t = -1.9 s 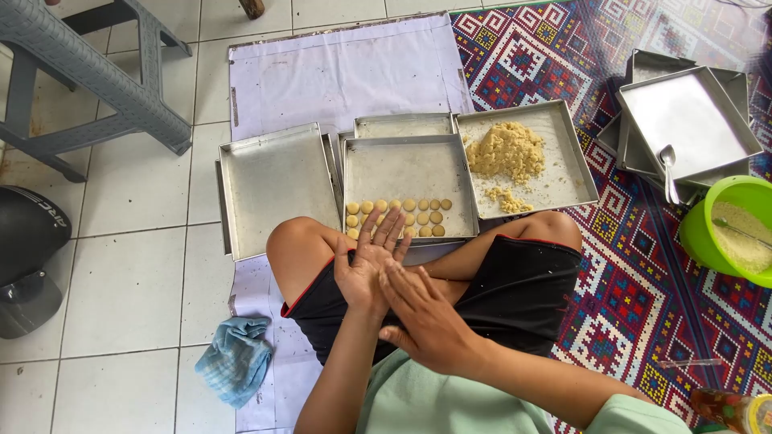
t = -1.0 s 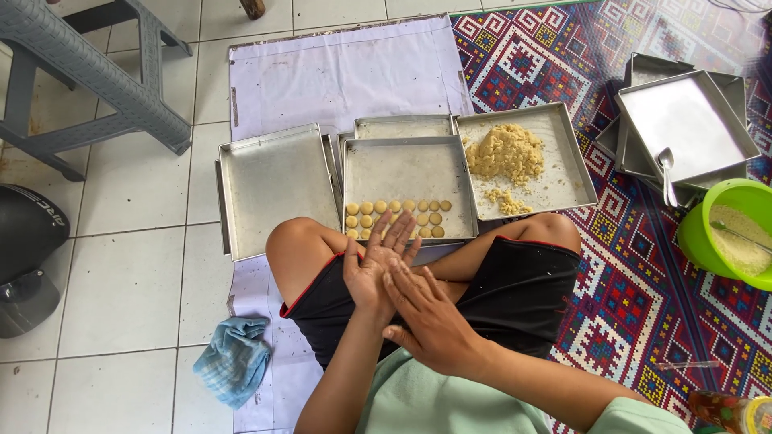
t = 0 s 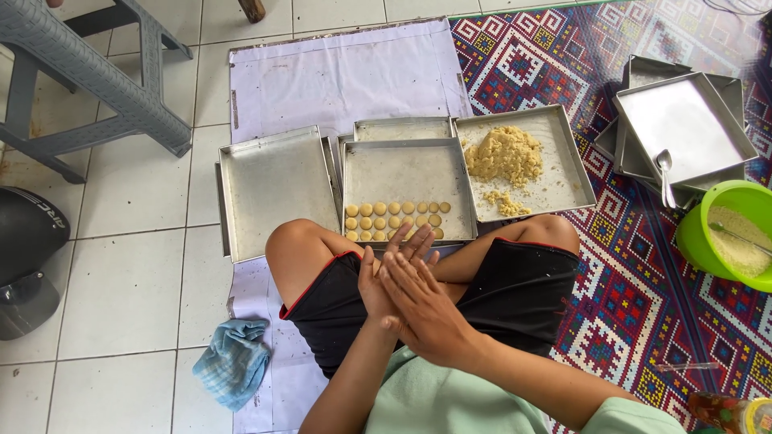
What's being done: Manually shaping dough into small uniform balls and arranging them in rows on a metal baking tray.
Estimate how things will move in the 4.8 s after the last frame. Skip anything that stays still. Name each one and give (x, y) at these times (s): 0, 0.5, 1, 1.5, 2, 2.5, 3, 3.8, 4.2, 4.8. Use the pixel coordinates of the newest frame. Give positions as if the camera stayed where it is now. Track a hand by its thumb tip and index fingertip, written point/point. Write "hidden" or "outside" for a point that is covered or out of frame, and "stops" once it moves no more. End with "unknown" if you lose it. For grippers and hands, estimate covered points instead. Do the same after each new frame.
left hand: (367, 248)/(409, 223) (368, 248)/(408, 224) (361, 242)/(402, 215) (356, 243)/(395, 214) (345, 235)/(383, 207) (357, 221)/(403, 192) (360, 215)/(405, 187) (361, 213)/(406, 185) (365, 218)/(409, 192) (366, 233)/(408, 207)
right hand: (382, 319)/(382, 268) (385, 311)/(386, 261) (391, 304)/(396, 255) (393, 311)/(399, 261) (386, 325)/(391, 268) (419, 274)/(419, 226) (404, 288)/(406, 240) (402, 276)/(406, 229) (388, 310)/(389, 256) (397, 317)/(401, 264)

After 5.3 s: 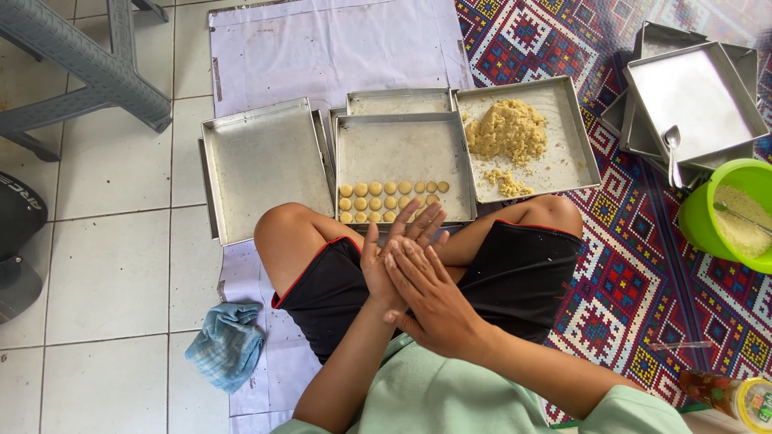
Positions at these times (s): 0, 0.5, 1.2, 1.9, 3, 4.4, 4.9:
left hand: (373, 224)/(417, 200) (369, 220)/(414, 193) (354, 196)/(399, 164) (355, 193)/(399, 163) (353, 201)/(397, 169) (349, 193)/(397, 163) (360, 197)/(411, 172)
right hand: (384, 316)/(387, 256) (386, 302)/(392, 241) (401, 268)/(402, 217) (377, 303)/(383, 245) (390, 268)/(399, 214) (403, 248)/(397, 225) (402, 250)/(399, 229)

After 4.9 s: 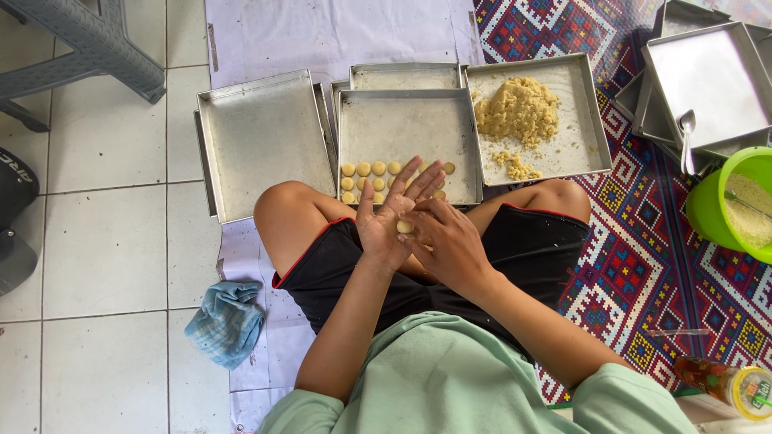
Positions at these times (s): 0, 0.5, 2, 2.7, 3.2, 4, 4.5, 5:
small round dough ball: (405, 225) (450, 192) (452, 176) stops
left hand: (362, 181)/(416, 156) (348, 194)/(378, 185) (357, 193)/(382, 186) (360, 194)/(383, 187) stops
right hand: (405, 237)/(403, 215) (446, 194)/(455, 187) (460, 186)/(456, 174) (458, 187)/(453, 177) (455, 184)/(452, 174) stops

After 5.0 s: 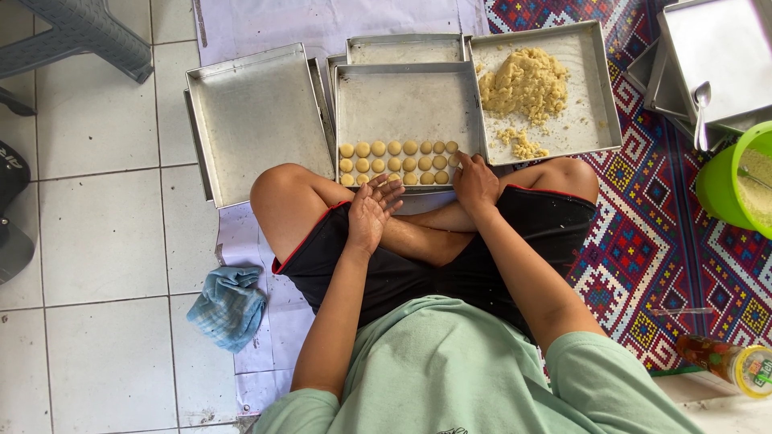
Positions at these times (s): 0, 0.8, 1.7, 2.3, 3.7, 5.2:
right hand: (459, 171)/(457, 155) (461, 171)/(461, 159) (459, 173)/(453, 164) (460, 168)/(454, 155) (515, 152)/(512, 130) (529, 130)/(527, 123)

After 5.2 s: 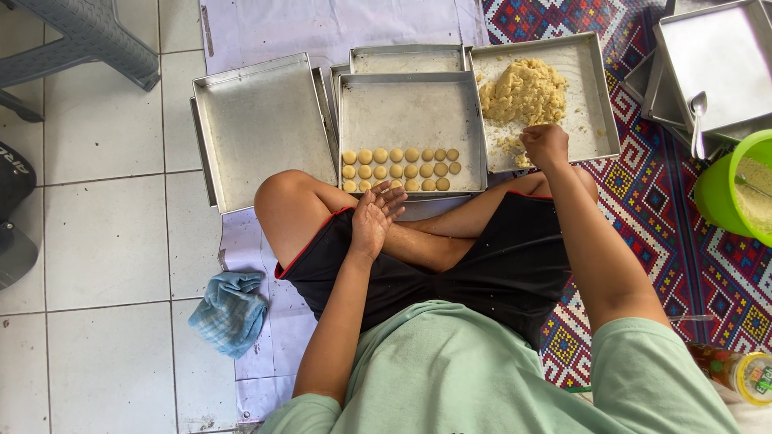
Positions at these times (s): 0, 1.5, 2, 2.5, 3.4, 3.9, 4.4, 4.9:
small lump of yellow dough: hidden hidden hidden hidden hidden hidden (437, 195) (420, 203)
left hand: (366, 189)/(387, 182) (364, 191)/(385, 184) (364, 192)/(385, 184) (364, 192)/(385, 184) (366, 192)/(392, 185) (367, 192)/(394, 185) (402, 168)/(440, 159) (396, 170)/(438, 163)
right hand: (527, 138)/(525, 131) (511, 152)/(502, 142) (509, 154)/(502, 144) (506, 152)/(503, 150) (508, 153)/(504, 147) (515, 145)/(511, 138) (446, 190)/(432, 179) (428, 213)/(419, 196)

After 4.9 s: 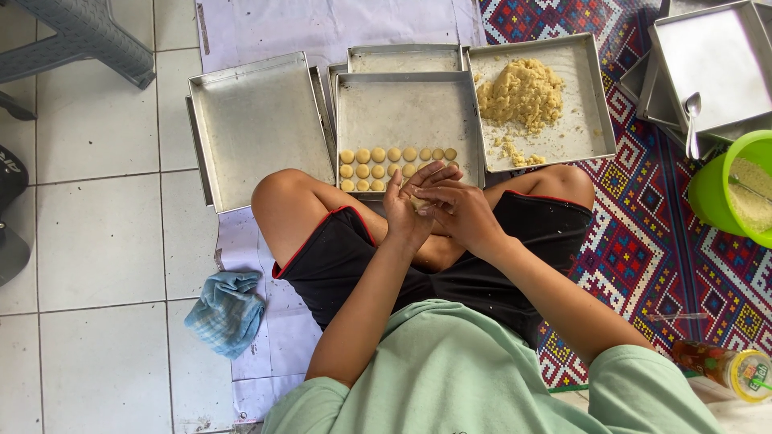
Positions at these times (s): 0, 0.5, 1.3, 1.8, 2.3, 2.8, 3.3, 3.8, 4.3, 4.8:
left hand: (395, 169)/(437, 161) (395, 167)/(434, 162) (389, 174)/(407, 210) (383, 168)/(440, 160) (384, 167)/(437, 157) (384, 177)/(395, 215) (378, 171)/(423, 169) (381, 166)/(423, 163) (387, 163)/(433, 155) (384, 164)/(434, 154)
right hand: (427, 212)/(418, 195) (429, 208)/(420, 198) (522, 133)/(533, 117) (431, 208)/(416, 191) (425, 222)/(408, 211) (517, 134)/(519, 124) (500, 147)/(502, 142) (497, 134)/(497, 133) (424, 206)/(420, 198) (424, 210)/(411, 199)

